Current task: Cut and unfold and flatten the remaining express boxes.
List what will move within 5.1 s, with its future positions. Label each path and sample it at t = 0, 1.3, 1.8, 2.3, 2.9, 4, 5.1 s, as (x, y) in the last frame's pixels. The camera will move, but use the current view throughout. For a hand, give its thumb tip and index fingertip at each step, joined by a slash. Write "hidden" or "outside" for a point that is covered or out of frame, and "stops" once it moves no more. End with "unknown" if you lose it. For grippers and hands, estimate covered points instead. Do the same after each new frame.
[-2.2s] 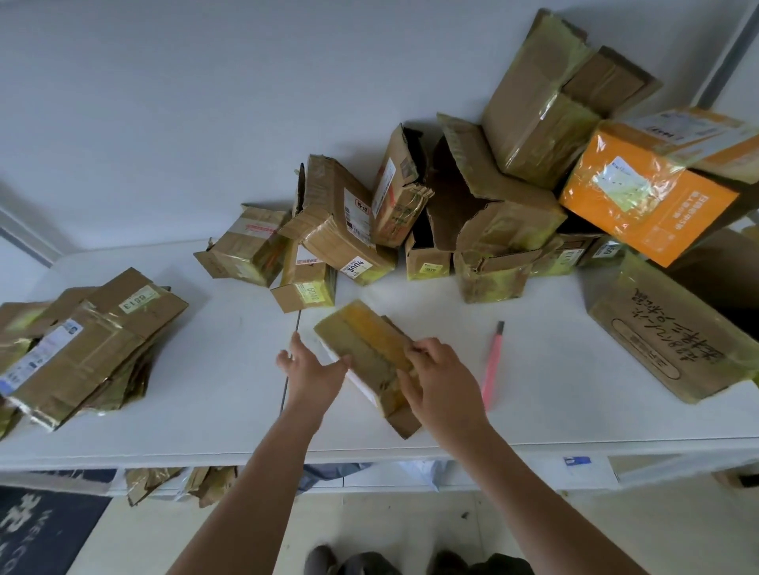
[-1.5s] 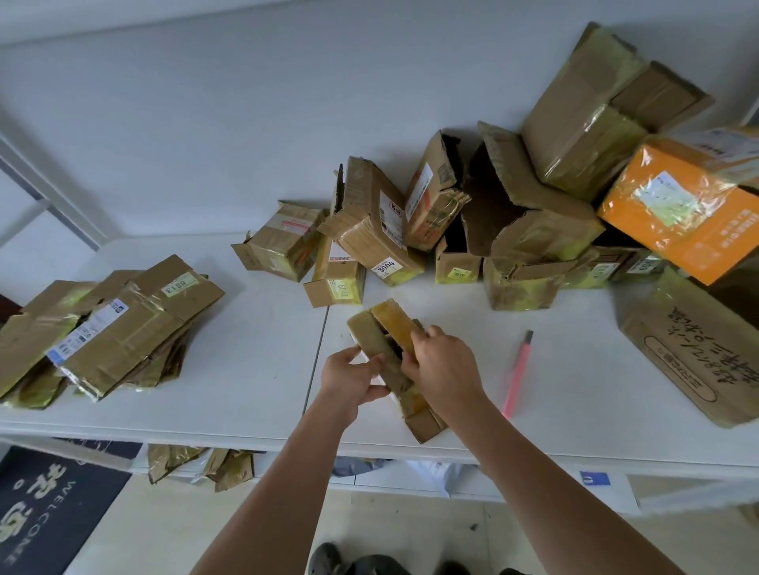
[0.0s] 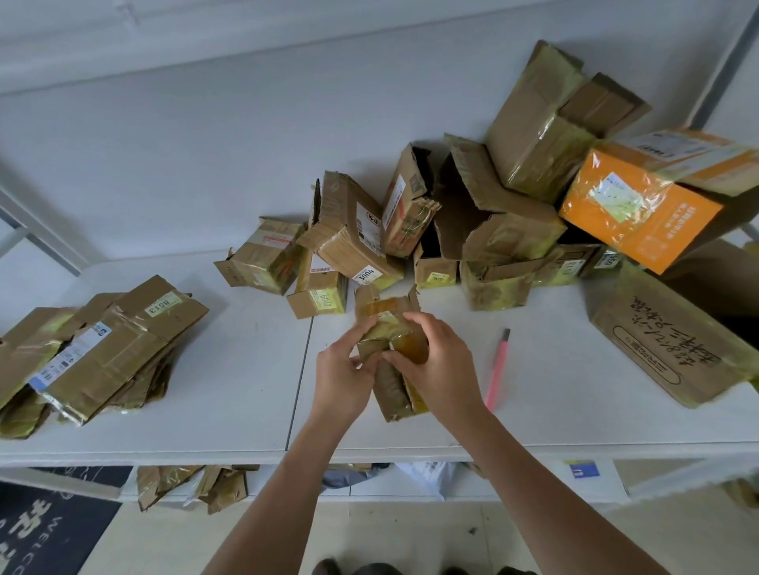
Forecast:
small cardboard box with amber tape: (389, 350) (386, 375) (392, 379) (396, 377) (373, 369) (388, 363) (410, 358)
left hand: (375, 355)/(379, 315) (380, 372)/(364, 364) (378, 372)/(366, 362) (371, 375)/(362, 363) (347, 376)/(351, 368) (356, 374)/(346, 333) (357, 366)/(350, 306)
right hand: (382, 348)/(406, 311) (391, 378)/(412, 383) (391, 380)/(405, 371) (402, 372)/(407, 367) (371, 346)/(378, 324) (409, 337)/(393, 335) (420, 362)/(467, 326)

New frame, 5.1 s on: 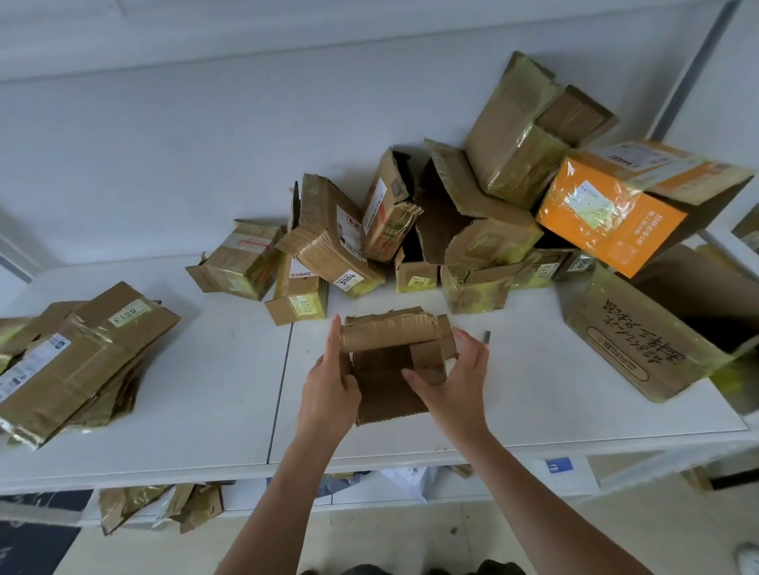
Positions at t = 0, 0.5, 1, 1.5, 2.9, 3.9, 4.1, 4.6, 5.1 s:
small cardboard box with amber tape: (395, 364) (363, 387) (365, 388) (290, 362) (74, 358) (86, 360) (61, 357) (62, 350) (62, 350)
small cardboard box with red-printed white tape: (241, 260) (241, 260) (241, 260) (241, 260) (241, 260) (241, 260) (241, 260) (245, 258) (207, 309)
left hand: (341, 373)/(334, 312) (290, 426)/(307, 402) (305, 414)/(302, 395) (235, 403)/(242, 404) (3, 391)/outside (92, 374)/(58, 354) (86, 355)/(62, 309) (198, 275)/(182, 259) (177, 332)/(191, 340)
right hand: (405, 368)/(451, 330) (423, 416)/(389, 402) (360, 412)/(372, 366) (293, 384)/(324, 326) (117, 324)/(132, 289) (115, 338)/(117, 319) (136, 302)/(128, 272) (245, 257)/(272, 252) (202, 301)/(216, 295)

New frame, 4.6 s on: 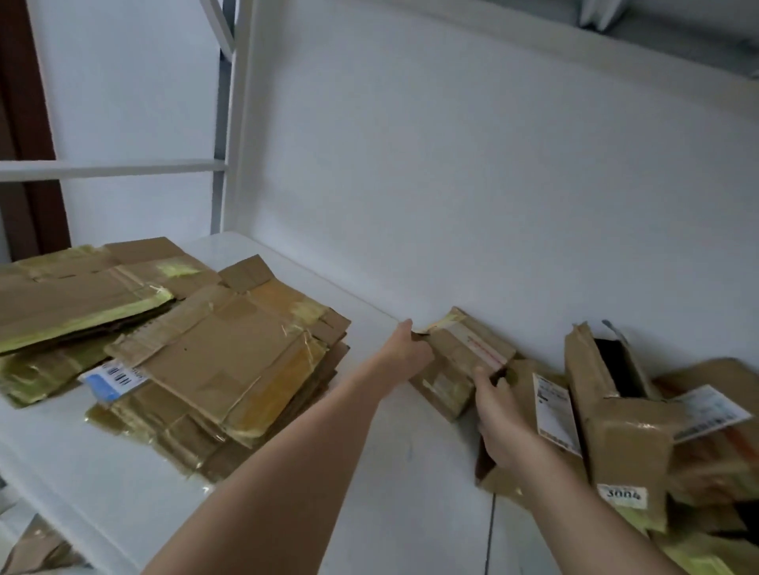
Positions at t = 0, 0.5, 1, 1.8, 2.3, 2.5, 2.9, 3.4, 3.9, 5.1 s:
small cardboard box with red-printed white tape: (460, 360) (419, 403) outside outside outside outside outside outside outside outside
left hand: (427, 352)/(405, 319) (384, 416)/(390, 436) outside outside outside outside outside outside outside outside
right hand: (478, 365)/(492, 373) (449, 400)/(464, 402) outside outside outside outside outside outside outside outside

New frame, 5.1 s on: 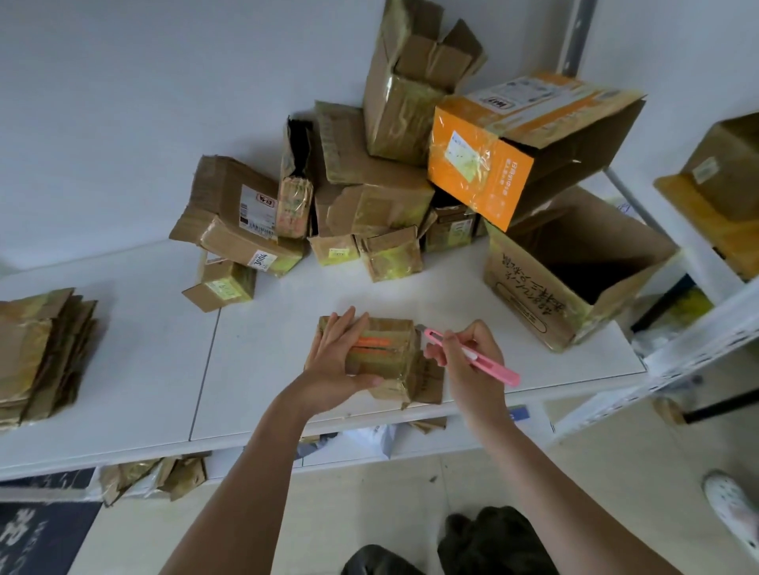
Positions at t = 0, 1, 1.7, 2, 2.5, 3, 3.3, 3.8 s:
small cardboard box with red-printed white tape: (377, 358) (376, 350) (374, 392) (391, 385) (393, 376) (393, 376) (394, 375) (396, 367)
pink utility knife: (470, 356) (481, 411) (462, 412) (469, 362) (479, 346) (479, 361) (500, 383) (479, 359)
left hand: (381, 377)/(367, 311) (383, 363)/(357, 310) (348, 366)/(317, 372) (374, 360)/(346, 317) (394, 377)/(378, 323) (386, 374)/(376, 321) (387, 375)/(377, 321) (394, 360)/(363, 313)
right hand: (447, 333)/(452, 347) (448, 384)/(455, 396) (444, 372)/(447, 385) (447, 334)/(452, 344) (444, 327)/(455, 337) (446, 341)/(459, 353) (465, 362)/(477, 376) (464, 344)/(462, 332)

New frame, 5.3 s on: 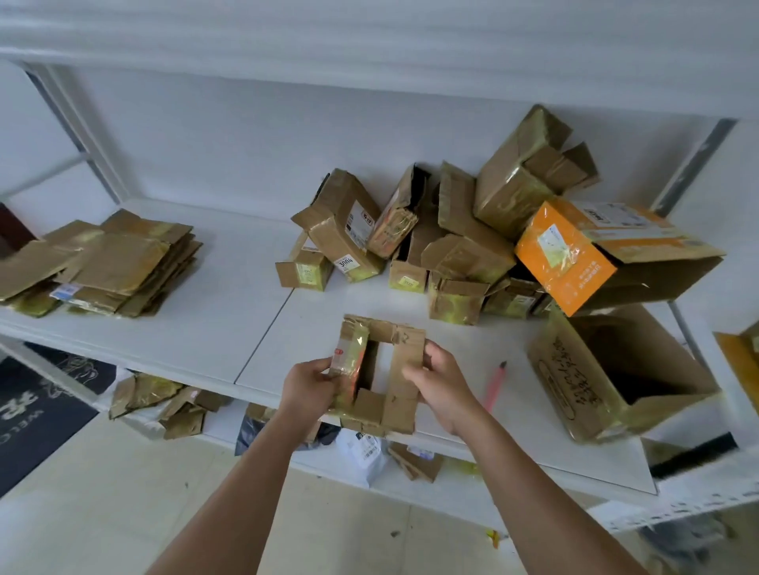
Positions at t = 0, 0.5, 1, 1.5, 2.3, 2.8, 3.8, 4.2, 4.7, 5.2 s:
small cardboard box with red-printed white tape: (377, 373) (376, 353) (364, 350) (353, 364) (380, 363) (382, 383) (383, 379) (380, 382) (372, 400) (374, 397)
left hand: (339, 384)/(349, 366) (344, 368)/(334, 343) (315, 383)/(339, 376) (291, 367)/(313, 358) (305, 406)/(316, 377) (348, 399)/(342, 406) (367, 355)/(332, 348) (348, 360)/(327, 346) (297, 408)/(317, 414) (321, 404)/(317, 406)
right hand: (403, 372)/(390, 351) (401, 356)/(392, 331) (401, 361)/(403, 303) (376, 360)/(394, 337) (444, 373)/(412, 344) (434, 429)/(412, 407) (390, 349)/(405, 377) (388, 344)/(406, 369) (391, 415)/(381, 418) (379, 426)/(383, 393)

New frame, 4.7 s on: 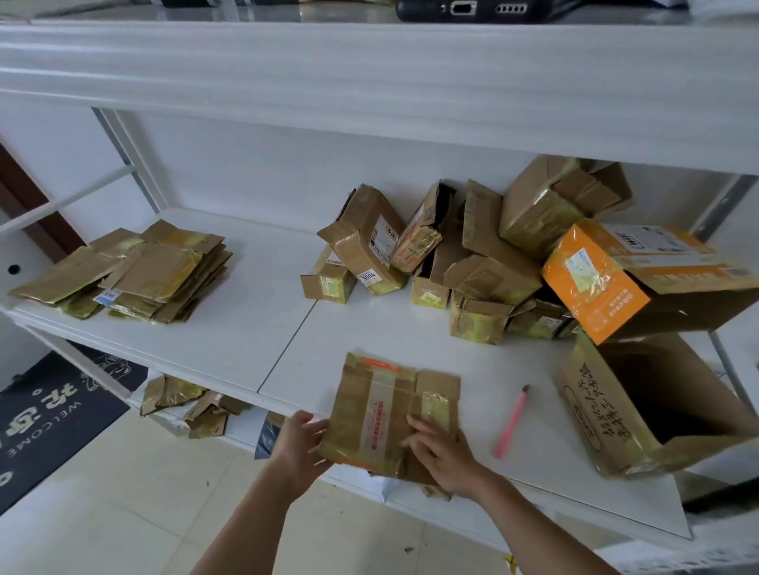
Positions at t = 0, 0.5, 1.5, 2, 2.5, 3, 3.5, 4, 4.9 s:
small cardboard box with red-printed white tape: (390, 418) (391, 415) (150, 337) (144, 273) (168, 265) (161, 269) (154, 268) stops
left hand: (316, 422)/(335, 430) (339, 419)/(335, 420) (66, 374)/(70, 371) (68, 297)/(65, 290) (123, 288)/(136, 264) (123, 292)/(138, 272) (180, 289)/(201, 263) (284, 310)/(301, 271) (294, 308)/(292, 274)
right hand: (408, 435)/(398, 437) (396, 445)/(401, 411) (149, 352)/(174, 304) (151, 287)/(170, 261) (155, 283)/(169, 266) (153, 282)/(170, 264) (239, 303)/(257, 286) (352, 318)/(364, 296) (342, 246)/(345, 212)

